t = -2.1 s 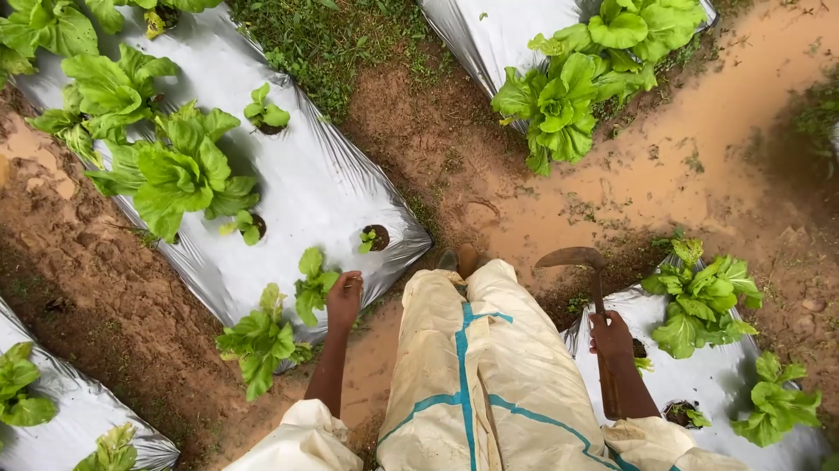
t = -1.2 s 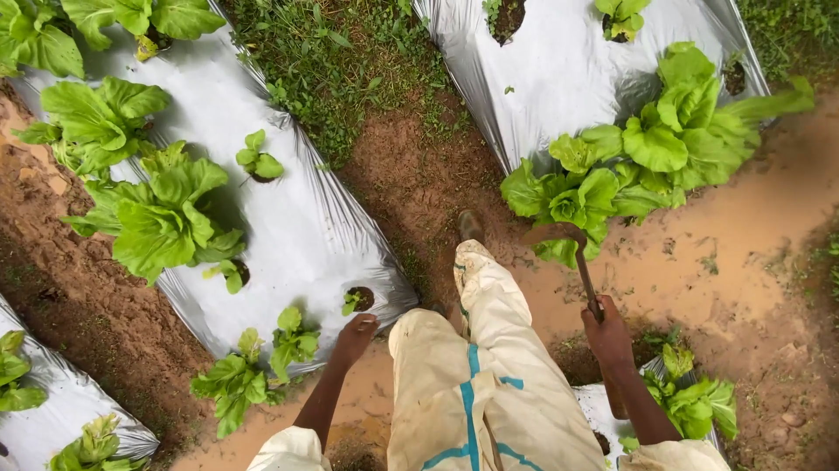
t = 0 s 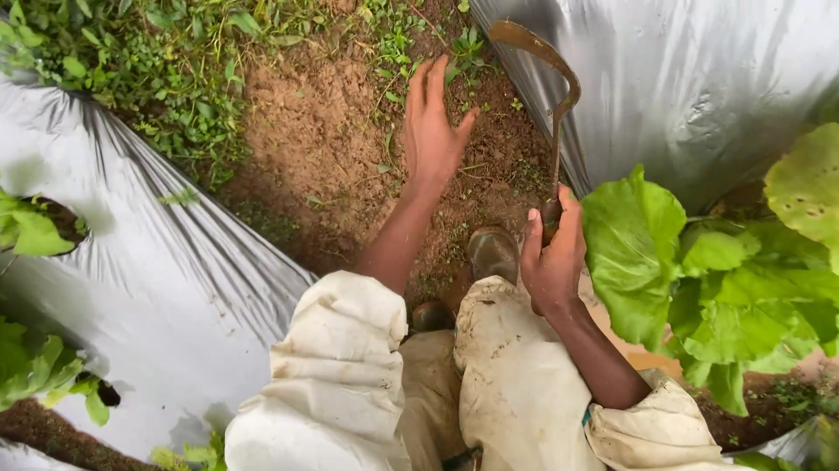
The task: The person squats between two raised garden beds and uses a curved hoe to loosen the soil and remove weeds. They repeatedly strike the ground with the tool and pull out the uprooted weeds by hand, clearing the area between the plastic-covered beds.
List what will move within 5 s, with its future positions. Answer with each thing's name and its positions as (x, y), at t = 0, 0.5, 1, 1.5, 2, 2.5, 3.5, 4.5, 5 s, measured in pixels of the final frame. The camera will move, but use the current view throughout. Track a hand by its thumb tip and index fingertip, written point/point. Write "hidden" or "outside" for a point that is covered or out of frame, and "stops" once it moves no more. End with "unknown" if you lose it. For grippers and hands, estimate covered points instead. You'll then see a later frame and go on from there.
curved hoe with wooden handle: (554, 164) (545, 147) (515, 155) (492, 111) (478, 127) (470, 145) (451, 135) (452, 158) (451, 168)
small bunch of green weeds: (464, 59) (473, 59) (399, 74) (363, 94) (357, 108) (347, 106) (351, 103) (355, 109) (369, 108)
left hand: (475, 109)/(441, 55) (475, 73)/(474, 46) (401, 73)/(406, 72) (374, 97)/(373, 104) (362, 114)/(365, 106) (350, 116)/(355, 104) (353, 115)/(350, 91) (355, 117)/(351, 86) (363, 119)/(366, 99)
right hand: (536, 215)/(561, 188) (538, 189)/(555, 162) (508, 197)/(523, 170) (478, 150)/(487, 125) (467, 170)/(471, 144) (451, 185)/(457, 164) (440, 163)/(442, 144) (450, 183)/(451, 168) (446, 196)/(446, 180)

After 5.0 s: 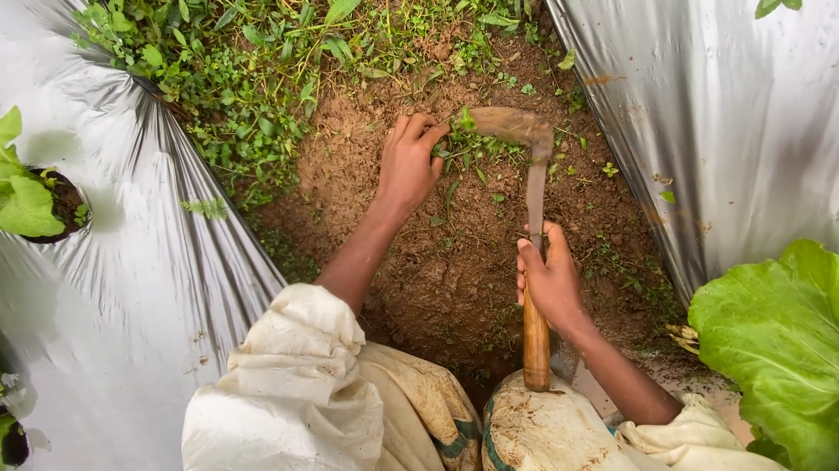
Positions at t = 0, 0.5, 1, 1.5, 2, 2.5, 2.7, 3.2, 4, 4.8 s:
curved hoe with wooden handle: (535, 216) (553, 219) (541, 216) (513, 231) (533, 216) (540, 243) (537, 240) (500, 214) (502, 216) (646, 207)
small bunch of green weeds: (448, 141) (456, 141) (457, 148) (461, 145) (457, 135) (458, 156) (447, 149) (406, 146) (422, 153) (428, 152)
left hand: (437, 154)/(446, 133) (445, 153)/(451, 135) (453, 170)/(454, 133) (444, 172)/(452, 141) (441, 164)/(447, 147) (440, 173)/(453, 171) (430, 160)/(442, 152) (398, 169)/(399, 149) (420, 172)/(429, 136) (555, 154)/(550, 114)
right hand: (525, 247)/(526, 230) (529, 254)/(538, 233) (519, 248)/(524, 230) (503, 264)/(506, 249) (532, 242)/(532, 229) (543, 273)/(542, 258) (539, 267)/(534, 250) (500, 240)/(497, 219) (498, 240)/(495, 225) (620, 253)/(647, 226)

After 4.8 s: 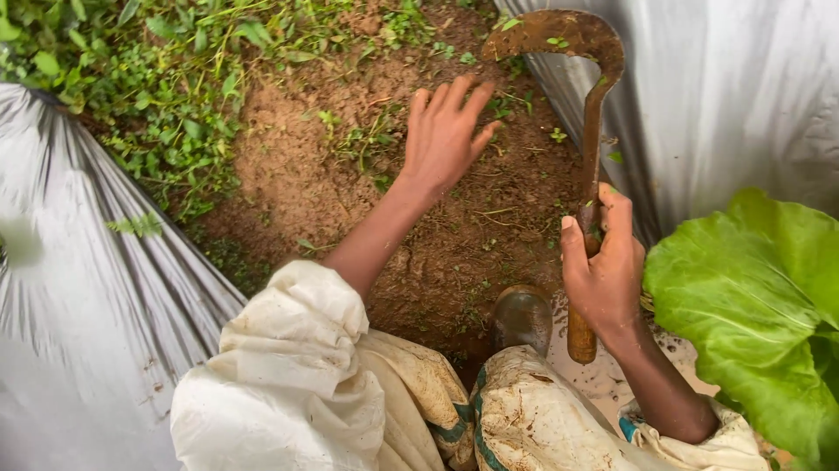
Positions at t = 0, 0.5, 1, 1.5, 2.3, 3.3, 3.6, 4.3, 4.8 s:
curved hoe with wooden handle: (590, 170) (589, 180) (594, 183) (597, 181) (615, 172) (632, 174) (624, 185) (618, 200) (634, 183)
left hand: (499, 124)/(488, 82) (470, 98)/(481, 102) (461, 112)/(473, 105) (461, 114)/(471, 116) (487, 105)/(491, 94) (455, 126)/(483, 112) (455, 129)/(483, 115) (480, 129)/(492, 125) (471, 132)/(481, 132)
right hand: (569, 221)/(593, 190) (575, 227)/(593, 195) (586, 230)/(597, 199) (585, 229)/(603, 194) (599, 222)/(616, 186) (610, 230)/(635, 183) (606, 235)/(632, 186) (604, 247)/(624, 202) (612, 244)/(642, 197)

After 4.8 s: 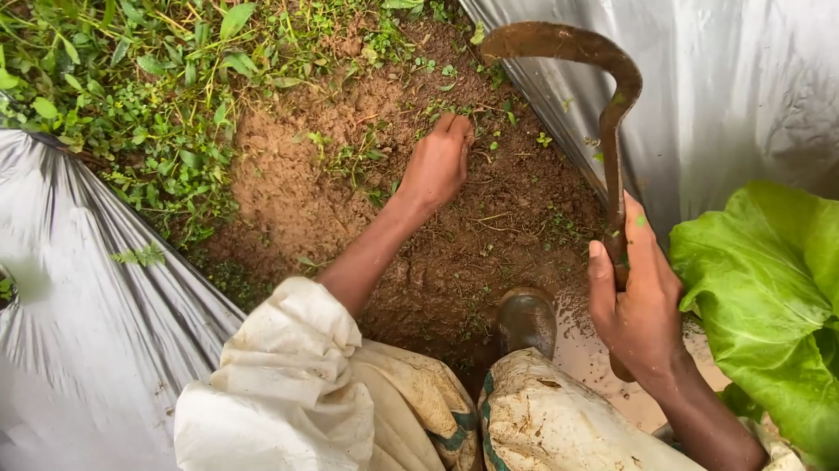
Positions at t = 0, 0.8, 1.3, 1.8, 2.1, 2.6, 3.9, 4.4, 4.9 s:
curved hoe with wooden handle: (613, 186) (555, 178) (599, 175) (628, 176) (599, 190) (581, 188) (597, 201) (570, 202) (531, 204)
left hand: (456, 144)/(466, 143) (361, 150)/(355, 144) (459, 146)/(461, 104) (476, 117)/(488, 115) (462, 107)/(471, 110) (453, 117)/(460, 116) (414, 158)/(447, 139) (394, 147)/(397, 147) (345, 157)/(346, 156)
right hand: (597, 246)/(623, 199) (549, 229)/(566, 177) (584, 229)/(604, 180) (616, 232)/(634, 195) (594, 231)/(603, 190) (576, 226)/(588, 173) (581, 250)/(601, 199) (557, 242)/(569, 190) (519, 246)/(531, 201)

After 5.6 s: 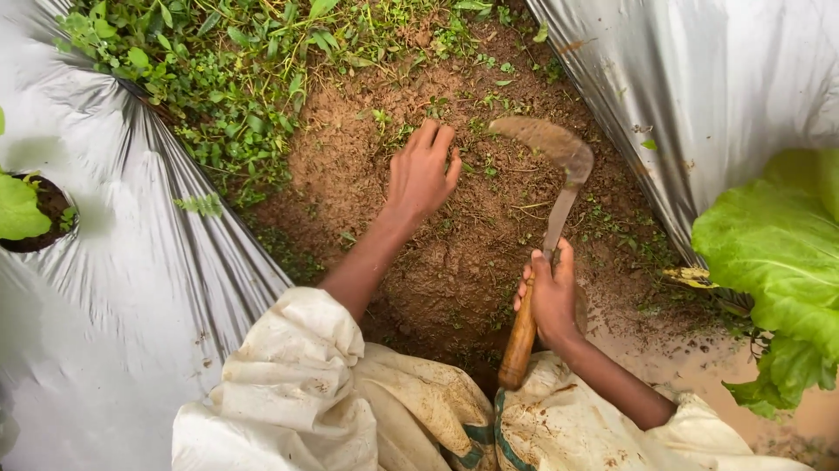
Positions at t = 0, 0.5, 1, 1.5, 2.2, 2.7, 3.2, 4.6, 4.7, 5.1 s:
curved hoe with wooden handle: (557, 225) (561, 226) (558, 219) (552, 222) (544, 217) (514, 242) (520, 237) (558, 201) (577, 208) (551, 202)
left hand: (452, 153)/(451, 144) (455, 164)/(452, 157) (453, 163)/(451, 160) (450, 164)/(448, 160) (449, 165)/(449, 160) (454, 181)/(471, 154) (438, 173)/(445, 173) (411, 124)/(403, 138) (413, 126)/(406, 134) (430, 146)/(427, 141)
right hand: (537, 258)/(547, 237) (543, 248)/(552, 231) (539, 246)/(545, 229) (537, 249)/(543, 230) (533, 239)/(538, 221) (503, 270)/(506, 254) (512, 257)/(515, 238) (557, 229)/(557, 194) (574, 236)/(573, 203) (551, 227)/(548, 194)

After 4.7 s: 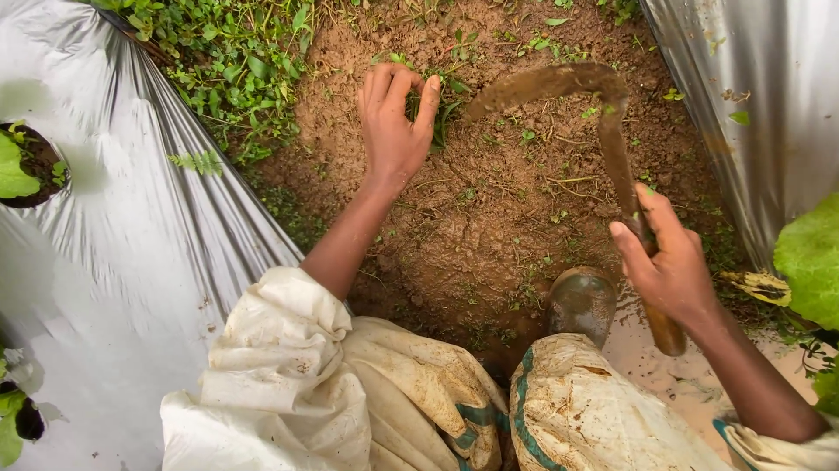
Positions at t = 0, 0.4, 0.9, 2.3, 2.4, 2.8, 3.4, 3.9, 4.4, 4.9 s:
curved hoe with wooden handle: (627, 194) (596, 183) (614, 195) (704, 207) (691, 213) (712, 208) (687, 239) (685, 238) (694, 220) (681, 228)
left hand: (434, 82)/(426, 91) (455, 106)/(452, 100) (450, 113)/(452, 105) (510, 138)/(517, 135) (506, 133)/(514, 126) (508, 125)/(514, 118) (438, 83)/(441, 73) (542, 157)/(563, 144) (546, 164)/(564, 148) (521, 158)/(541, 141)
right hand: (618, 228)/(623, 186) (591, 214)/(593, 172) (608, 218)/(608, 179) (680, 244)/(696, 201) (674, 250)/(684, 210) (687, 246)/(706, 202) (670, 272)/(692, 229) (666, 273)/(675, 232) (677, 256)/(691, 209) (669, 266)/(679, 220)

